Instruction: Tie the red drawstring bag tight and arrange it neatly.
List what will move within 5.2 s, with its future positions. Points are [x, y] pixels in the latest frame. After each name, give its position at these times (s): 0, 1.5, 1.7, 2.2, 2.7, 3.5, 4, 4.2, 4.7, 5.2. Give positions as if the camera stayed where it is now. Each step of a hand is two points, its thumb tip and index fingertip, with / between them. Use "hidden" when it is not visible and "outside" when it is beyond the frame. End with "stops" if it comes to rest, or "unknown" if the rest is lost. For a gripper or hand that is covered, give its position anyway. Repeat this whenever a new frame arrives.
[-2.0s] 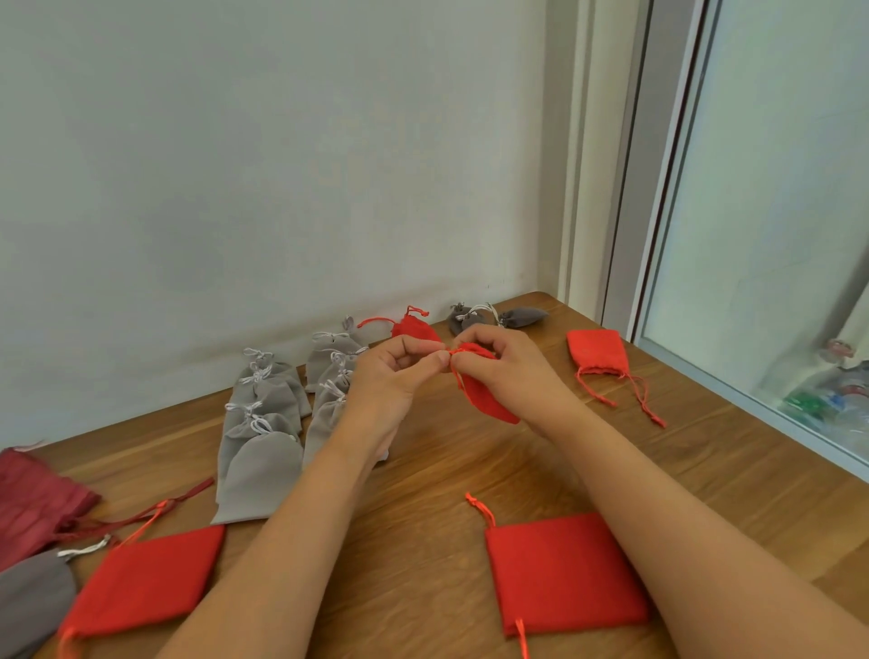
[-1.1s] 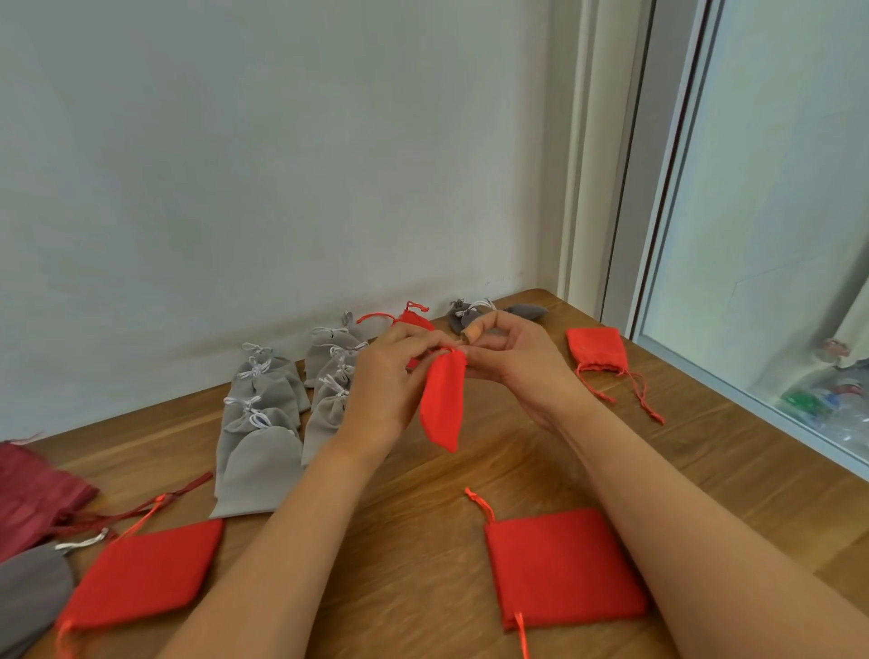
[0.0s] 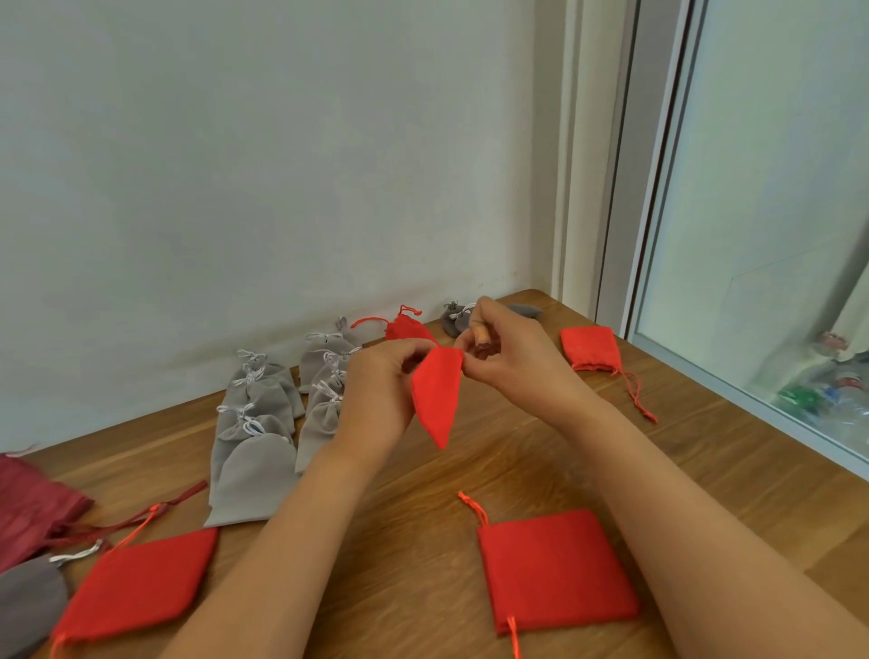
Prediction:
red drawstring bag: [437, 394] [421, 344] [431, 353] [409, 341] stops
red drawstring bag: [591, 348] [591, 348] [541, 354] [479, 355] [420, 389] [454, 381] [431, 422] [428, 425] [425, 406] [401, 392]
left hand: [438, 367]/[453, 354] [401, 333]/[395, 330] [406, 349]/[400, 349] [479, 383]/[486, 336] [428, 388]/[415, 364] [363, 338]/[376, 343] [392, 354]/[407, 371] [390, 361]/[410, 375] [399, 344]/[417, 371] [349, 321]/[376, 343]
right hand: [465, 358]/[484, 344] [533, 369]/[565, 348] [544, 362]/[541, 357] [478, 345]/[478, 348] [434, 366]/[449, 389] [456, 321]/[439, 348] [475, 315]/[488, 342] [463, 312]/[472, 351] [415, 367]/[415, 358] [420, 455]/[394, 409]

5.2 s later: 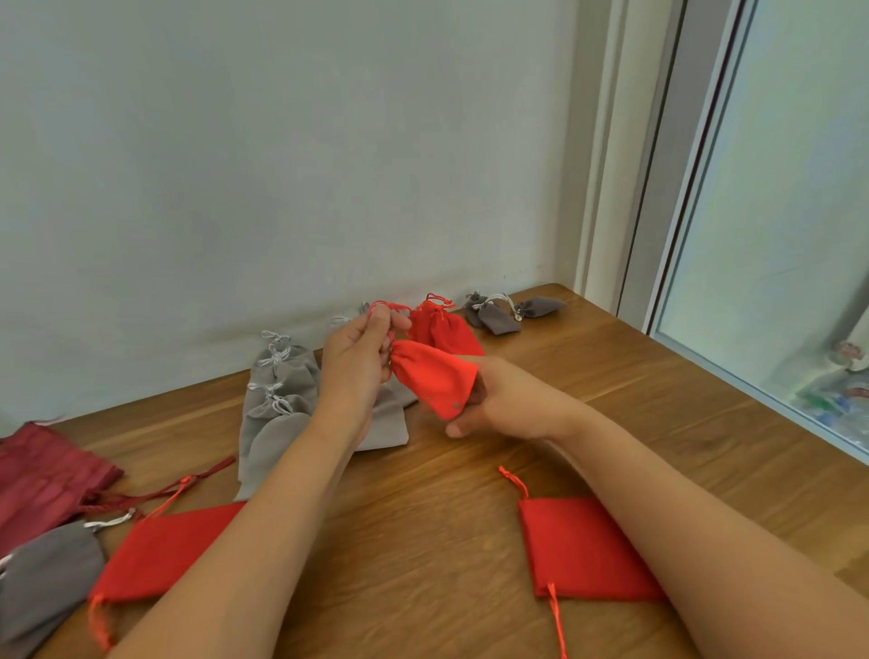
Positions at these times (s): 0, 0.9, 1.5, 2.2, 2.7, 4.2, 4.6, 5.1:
red drawstring bag: [437, 376] [470, 376] [471, 386] [444, 401] [473, 404] [485, 411] [466, 390] [455, 354]
left hand: [383, 304]/[410, 327] [436, 337]/[456, 349] [450, 367]/[442, 357] [448, 352]/[445, 347] [454, 348]/[454, 342] [473, 379]/[464, 412] [448, 359]/[461, 382] [435, 350]/[443, 343]
right hand: [448, 441]/[425, 394] [467, 338]/[461, 334] [455, 365]/[453, 349] [450, 364]/[458, 345] [460, 351]/[469, 336] [454, 347]/[464, 330] [449, 374]/[435, 347] [479, 331]/[464, 333]

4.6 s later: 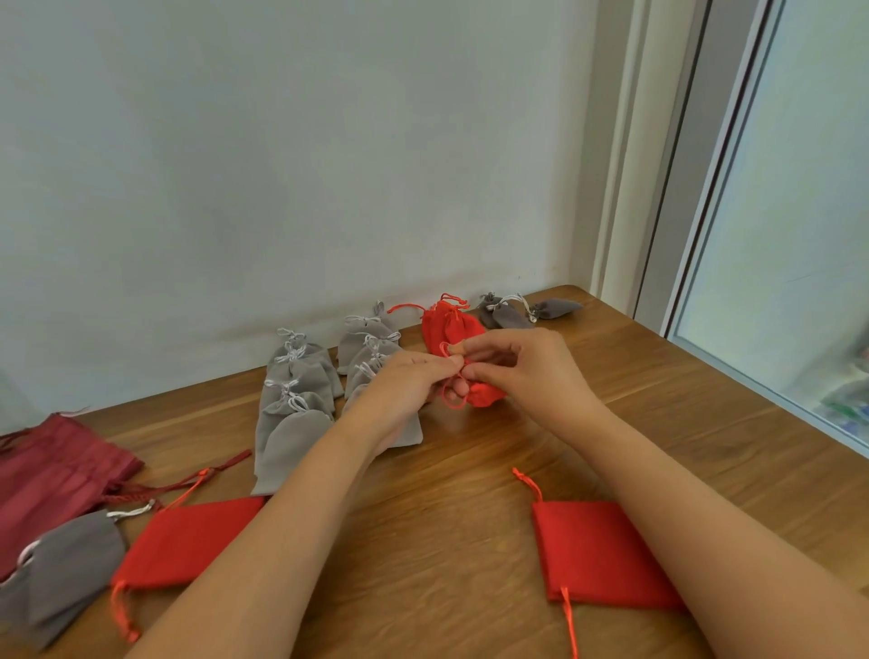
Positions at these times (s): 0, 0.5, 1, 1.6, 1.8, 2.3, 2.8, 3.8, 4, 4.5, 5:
red drawstring bag: [481, 390] [470, 354] [468, 350] [478, 373] [479, 373] [479, 392] [487, 394] [501, 373] [497, 372] [499, 366] [480, 378]
left hand: [462, 359]/[475, 383] [449, 350]/[458, 343] [466, 361]/[450, 355] [452, 374]/[440, 370] [454, 375]/[437, 366] [458, 372]/[467, 361] [462, 372]/[473, 365] [473, 382]/[478, 392] [471, 385]/[480, 394] [471, 373]/[483, 382] [451, 352]/[460, 342]
right hand: [463, 374]/[450, 346] [494, 332]/[479, 333] [471, 359]/[466, 353] [454, 375]/[453, 360] [456, 365]/[459, 363] [467, 344]/[461, 368] [471, 380]/[487, 359] [504, 356]/[513, 345] [513, 349]/[507, 345] [530, 349]/[510, 335] [486, 348]/[467, 342]

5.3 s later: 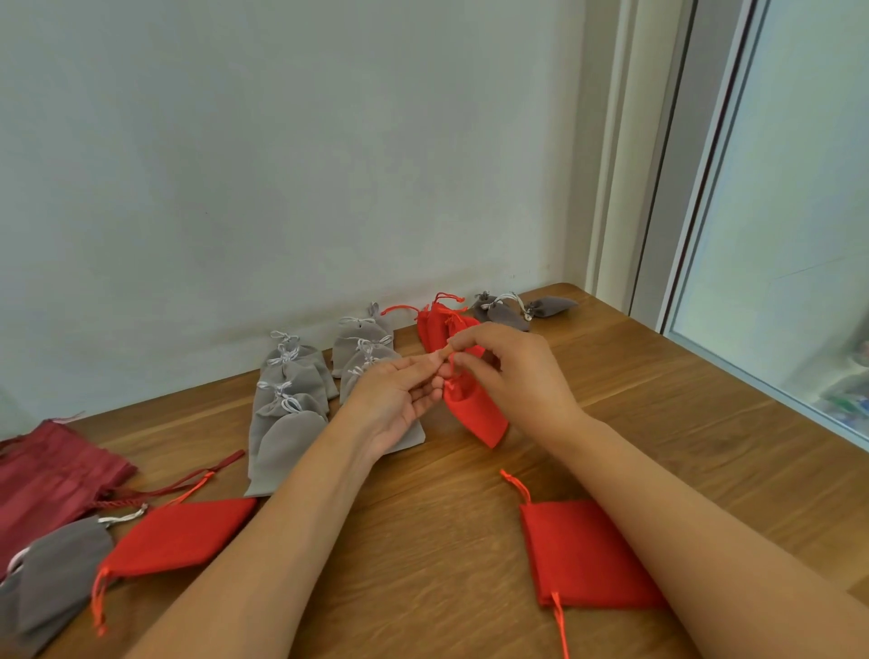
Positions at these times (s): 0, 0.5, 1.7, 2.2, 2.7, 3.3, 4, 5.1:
red drawstring bag: [477, 410] [493, 410] [480, 379] [489, 396] [482, 401] [503, 378] [492, 373] [488, 360]
left hand: [442, 356]/[451, 360] [468, 378]/[474, 380] [454, 367]/[456, 358] [456, 365]/[467, 359] [460, 363]/[465, 355] [492, 373]/[492, 375] [469, 368]/[488, 356] [519, 363]/[494, 348]
right hand: [459, 353]/[449, 347] [463, 351]/[457, 355] [460, 375]/[452, 363] [463, 348]/[477, 378] [467, 370]/[489, 347] [515, 351]/[534, 343] [487, 349]/[487, 334] [490, 366]/[486, 350]

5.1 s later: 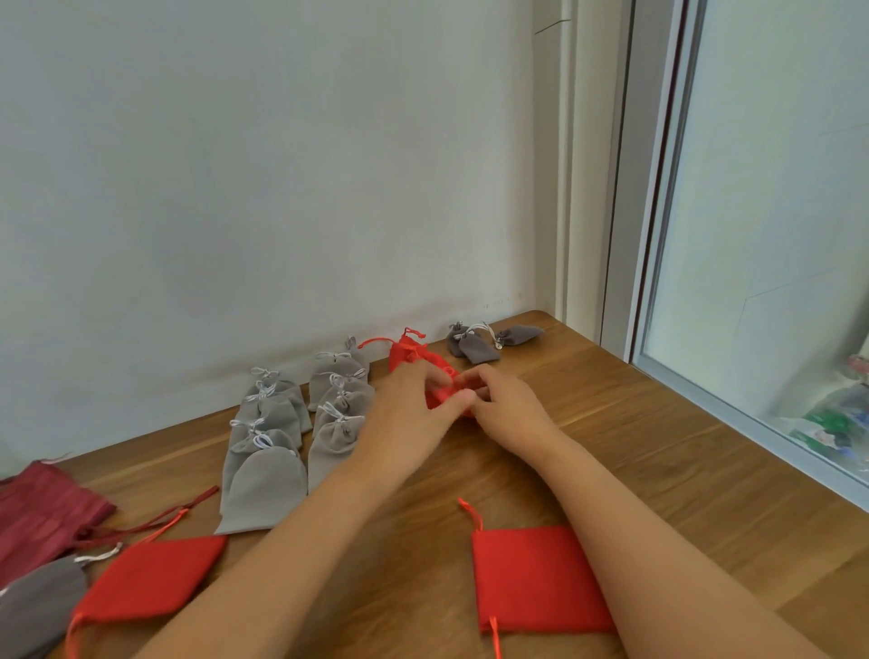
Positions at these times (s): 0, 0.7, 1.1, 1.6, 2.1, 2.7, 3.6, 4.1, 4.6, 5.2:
red drawstring bag: [447, 393] [433, 395] [386, 377] [360, 400] [333, 424] [241, 419] stops
red drawstring bag: [540, 579] [467, 490] [423, 415] [416, 399] [406, 385] [405, 388] [357, 422] [351, 436] [359, 435] [379, 451]
left hand: [474, 396]/[452, 381] [448, 471]/[432, 461] [399, 416]/[406, 401] [394, 405]/[397, 384] [385, 395]/[382, 374] [383, 394]/[382, 369] [331, 404]/[337, 396] [330, 413]/[338, 388] [312, 412]/[312, 434] [309, 421]/[289, 431]
right hand: [455, 396]/[453, 381] [436, 415]/[432, 389] [450, 400]/[419, 379] [431, 382]/[420, 390] [428, 376]/[434, 364] [447, 339]/[431, 371] [358, 379]/[359, 400] [351, 366]/[337, 371] [395, 361]/[374, 373] [429, 369]/[412, 375]

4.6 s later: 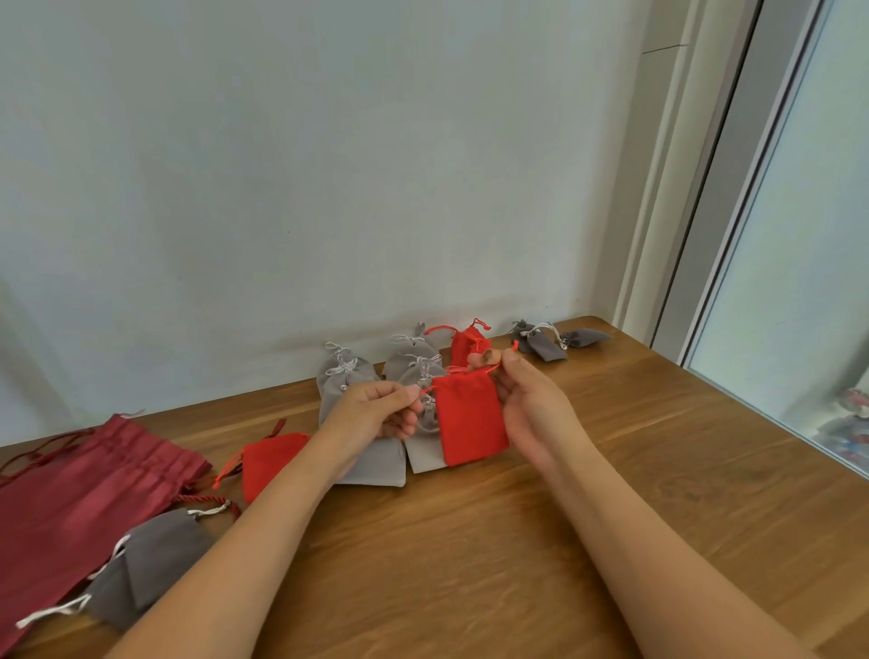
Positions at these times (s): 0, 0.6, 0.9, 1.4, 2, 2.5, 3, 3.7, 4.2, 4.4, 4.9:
red drawstring bag: [470, 417] [484, 434] [486, 434] [459, 478] [451, 474] [461, 488] [445, 482] [473, 443] [454, 468] [448, 477] [449, 477]
left hand: [418, 391]/[422, 412] [410, 400]/[400, 407] [414, 399]/[405, 410] [435, 409]/[447, 404] [441, 414]/[453, 406] [465, 434]/[456, 440] [436, 405]/[441, 432] [437, 406]/[445, 400] stops
right hand: [501, 350]/[488, 359] [527, 361]/[517, 365] [530, 357]/[521, 361] [447, 387]/[426, 383] [426, 403]/[414, 391] [430, 407]/[421, 395] [440, 407]/[429, 396] [463, 397]/[440, 383] [443, 413]/[448, 404] [438, 420]/[445, 410] [440, 422]/[455, 405]

